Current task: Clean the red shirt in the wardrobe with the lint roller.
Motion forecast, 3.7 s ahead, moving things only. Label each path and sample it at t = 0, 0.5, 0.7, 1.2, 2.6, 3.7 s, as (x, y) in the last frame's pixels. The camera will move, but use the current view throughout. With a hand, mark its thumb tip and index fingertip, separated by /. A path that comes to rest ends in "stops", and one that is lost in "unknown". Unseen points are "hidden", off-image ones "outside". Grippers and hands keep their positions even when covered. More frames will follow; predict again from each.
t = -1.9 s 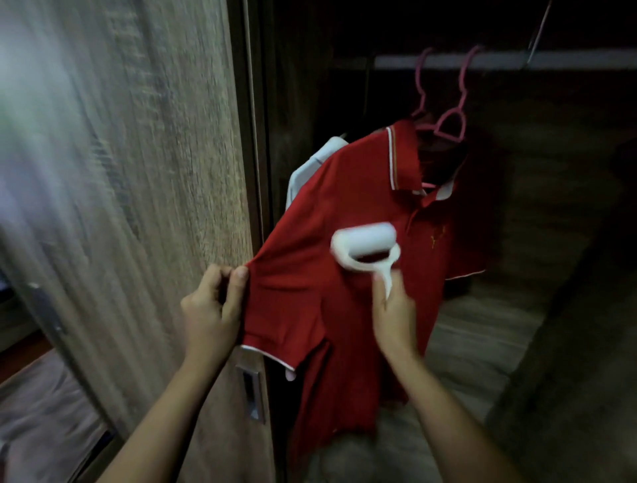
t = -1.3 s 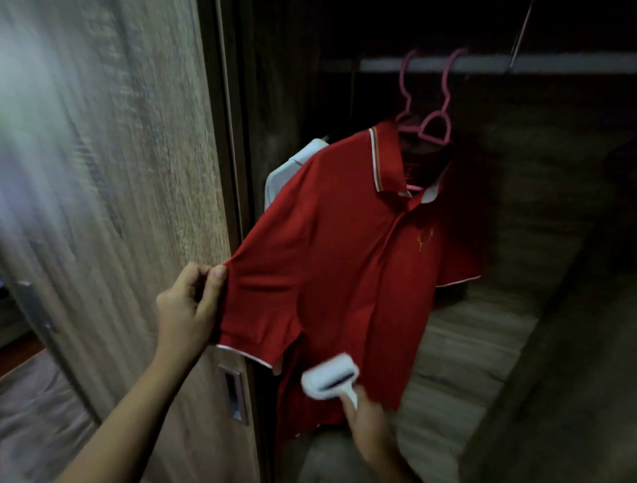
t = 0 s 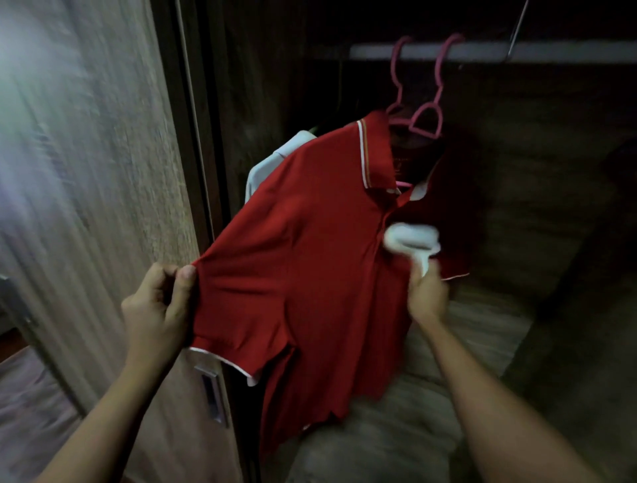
white lint roller: (413, 242) (438, 212) (373, 341) (333, 316) (306, 376) (345, 284)
red polo shirt with white trim: (328, 274) (327, 273) (331, 273) (331, 266) (328, 251) (327, 248)
right hand: (409, 278)/(415, 279) (441, 234)/(443, 240) (374, 343)/(383, 339) (343, 344)/(346, 345) (315, 376)/(324, 383) (352, 304)/(356, 311)

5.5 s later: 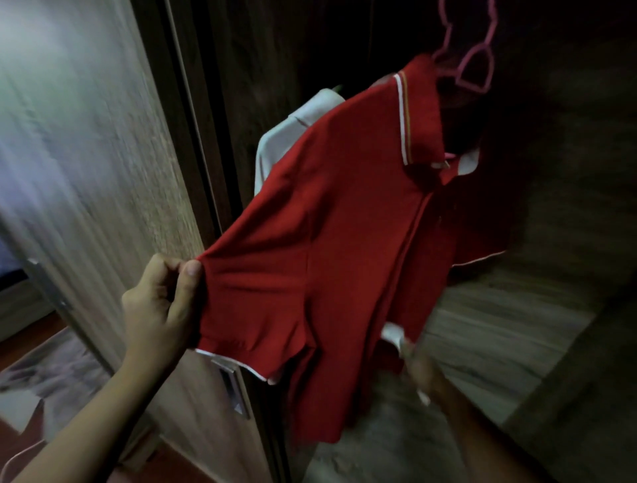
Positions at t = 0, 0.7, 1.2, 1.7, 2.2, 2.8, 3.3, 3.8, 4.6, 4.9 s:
white lint roller: (394, 336) (362, 362) (372, 242) (340, 295) (286, 282) (337, 218) (340, 340) (393, 231) (397, 315) (478, 370)
red polo shirt with white trim: (363, 244) (357, 246) (354, 267) (373, 251) (370, 256) (352, 260) (361, 232) (356, 234) (367, 250) (404, 268)
left hand: (194, 262)/(201, 279) (188, 263)/(197, 279) (188, 262)/(197, 282) (190, 265)/(190, 279) (192, 264)/(194, 280) (192, 262)/(195, 279) (190, 261)/(183, 282) (192, 260)/(186, 282) (211, 320)/(209, 336) (328, 398)/(316, 398)
right hand: (411, 310)/(399, 320) (375, 357)/(366, 370) (390, 264)/(385, 274) (358, 299)/(359, 308) (306, 312)/(310, 313) (354, 251)/(358, 252) (340, 350)/(353, 358) (408, 260)/(409, 266) (410, 336)/(417, 340) (509, 407)/(517, 410)

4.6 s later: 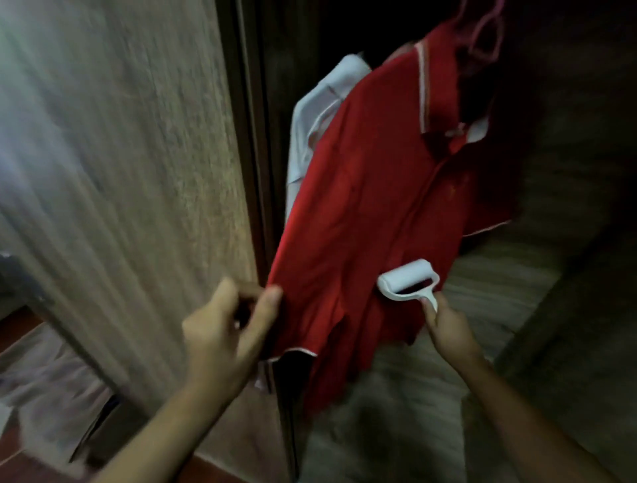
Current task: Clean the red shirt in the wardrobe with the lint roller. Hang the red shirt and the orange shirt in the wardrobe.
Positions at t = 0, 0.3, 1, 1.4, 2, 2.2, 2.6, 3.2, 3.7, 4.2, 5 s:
white lint roller: (409, 281) (500, 318) hidden hidden hidden hidden hidden hidden hidden hidden hidden
red polo shirt with white trim: (383, 219) (419, 233) (466, 100) stops
left hand: (271, 283)/(260, 302) (392, 346)/(372, 351) unknown
right hand: (421, 299)/(426, 303) (522, 349)/(526, 352) unknown

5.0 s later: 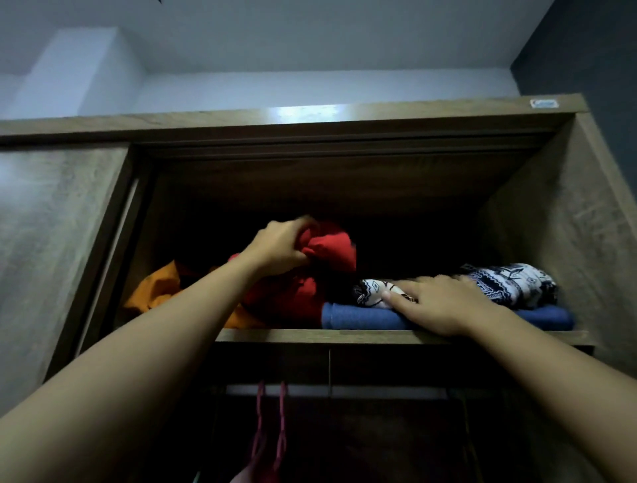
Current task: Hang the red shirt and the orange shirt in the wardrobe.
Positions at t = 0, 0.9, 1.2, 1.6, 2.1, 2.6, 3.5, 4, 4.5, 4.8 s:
red polo shirt with yellow collar trim: (299, 271) (269, 407) outside hidden hidden hidden outside outside outside outside
left hand: (311, 256)/(317, 221) (246, 414)/(265, 325) outside outside outside outside outside outside outside outside
right hand: (383, 290)/(383, 279) (432, 310)/(390, 288) outside outside outside outside outside outside outside outside

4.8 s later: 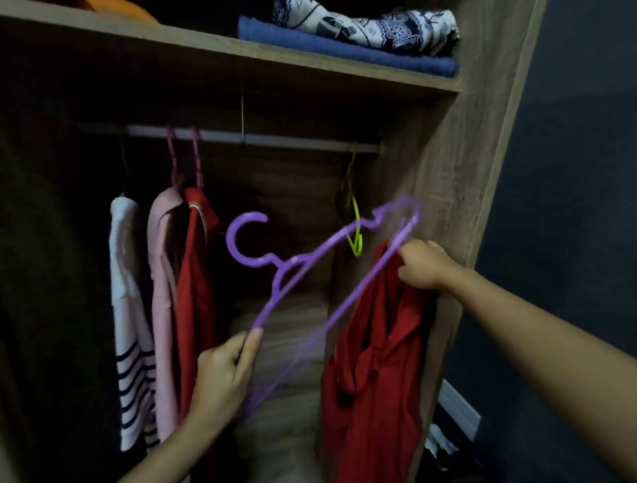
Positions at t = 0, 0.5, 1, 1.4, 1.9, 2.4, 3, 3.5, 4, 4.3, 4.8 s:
red polo shirt with white trim: (197, 304) (197, 304) (197, 304) (197, 304) (197, 304) (197, 304) (197, 304) (197, 304) (190, 291) (215, 263) (208, 221)
red polo shirt with yellow collar trim: (376, 373) (365, 372) (373, 391) (373, 400) (316, 430) (294, 419) (247, 413) (255, 372) (280, 294) (268, 272) (274, 286)
purple plastic hanger: (314, 284) (318, 322) (293, 293) (318, 314) (301, 313) (287, 288) (258, 284) (281, 219) (274, 156) (267, 147) (273, 150)
left hand: (259, 333)/(248, 361) (270, 346)/(251, 369) (318, 407)/(317, 382) (273, 437)/(270, 368) (241, 388)/(246, 322) (171, 326)/(172, 323) (142, 310)/(145, 308) (249, 246)/(236, 249) (223, 215)/(206, 197) (231, 218)/(216, 189) (223, 183)/(211, 181)
right hand: (401, 269)/(387, 250) (362, 263)/(345, 240) (337, 233)/(349, 246) (351, 262)/(368, 266) (330, 293)/(349, 301) (347, 266)/(343, 267) (328, 279)/(322, 271) (245, 237)/(269, 229) (259, 201)/(259, 186) (261, 188)/(256, 180) (259, 189)/(270, 169)

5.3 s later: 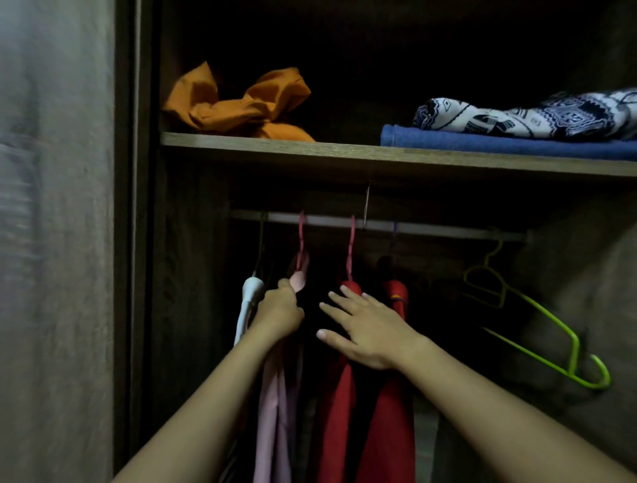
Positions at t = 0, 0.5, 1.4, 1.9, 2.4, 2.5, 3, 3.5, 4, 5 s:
orange shirt: (237, 108) (237, 108) (283, 109) (317, 118) outside outside outside outside outside outside
pink collared shirt: (276, 388) outside stops
left hand: (295, 309)/(285, 286) (295, 87)/(293, 32) (308, 116)/(291, 71) (318, 120)/(299, 112) (391, 400)/(396, 406) (387, 437)/(393, 452) (453, 480)/outside outside outside (378, 464)/(410, 463)
right hand: (323, 338)/(320, 300) (342, 180)/(343, 122) (382, 166)/(377, 124) (300, 184)/outside (492, 458)/(457, 371) outside/(516, 447) outside/(532, 469) outside (456, 481)/outside outside

